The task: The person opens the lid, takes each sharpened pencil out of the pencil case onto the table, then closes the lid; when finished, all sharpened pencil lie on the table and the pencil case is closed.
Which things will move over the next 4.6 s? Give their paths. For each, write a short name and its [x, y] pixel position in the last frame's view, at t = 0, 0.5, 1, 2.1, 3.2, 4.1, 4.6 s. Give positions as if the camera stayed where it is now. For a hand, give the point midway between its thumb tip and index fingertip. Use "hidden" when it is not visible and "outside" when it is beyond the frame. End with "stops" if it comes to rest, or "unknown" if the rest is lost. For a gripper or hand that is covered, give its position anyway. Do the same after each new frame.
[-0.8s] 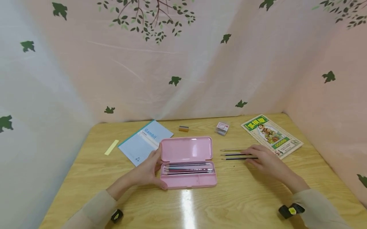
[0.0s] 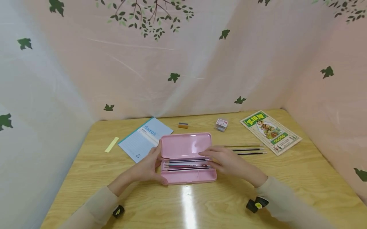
right hand: [204, 159] [194, 162] stops

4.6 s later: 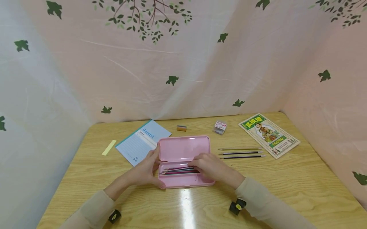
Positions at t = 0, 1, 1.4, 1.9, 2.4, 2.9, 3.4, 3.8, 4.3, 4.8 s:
dark red pencil: [185, 168] [185, 168] [186, 168] [187, 167] [190, 164] [212, 157] [238, 158] [242, 160] stops
right hand: [191, 168] [193, 168] [195, 167] [198, 167] [201, 165] [223, 158] [244, 159] [251, 161] stops

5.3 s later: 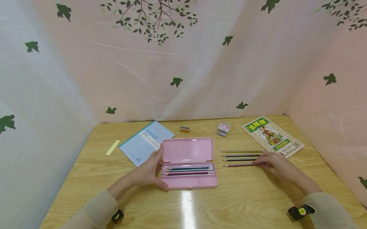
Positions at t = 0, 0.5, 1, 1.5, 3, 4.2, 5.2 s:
right hand: [257, 166] [256, 165] [257, 166] [256, 163] [194, 169] stops

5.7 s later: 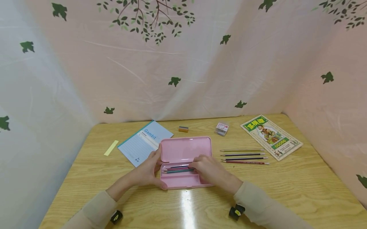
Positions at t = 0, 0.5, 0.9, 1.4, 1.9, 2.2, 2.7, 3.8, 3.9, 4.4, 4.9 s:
red pencil: [185, 168] [185, 169] [185, 168] [185, 168] [189, 166] [194, 164] [215, 160] [247, 167] stops
right hand: [192, 168] [192, 168] [192, 169] [192, 167] [195, 165] [201, 165] [219, 162] [253, 168] stops

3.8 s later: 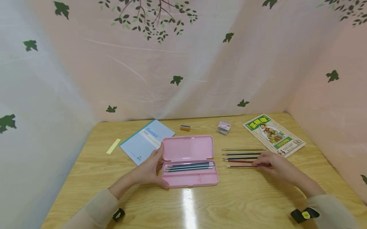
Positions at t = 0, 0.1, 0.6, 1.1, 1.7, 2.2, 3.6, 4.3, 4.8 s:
right hand: [255, 167] [255, 167] [255, 167] [255, 166] [255, 166] [254, 166] [203, 163] [195, 166] [195, 168]

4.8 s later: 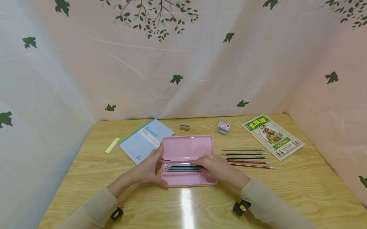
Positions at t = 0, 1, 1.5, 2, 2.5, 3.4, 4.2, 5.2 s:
teal pencil: [186, 170] [187, 169] [187, 168] [188, 168] [189, 168] [196, 160] [232, 163] [247, 171]
right hand: [195, 168] [195, 168] [195, 168] [195, 167] [196, 166] [206, 160] [239, 165] [255, 173]

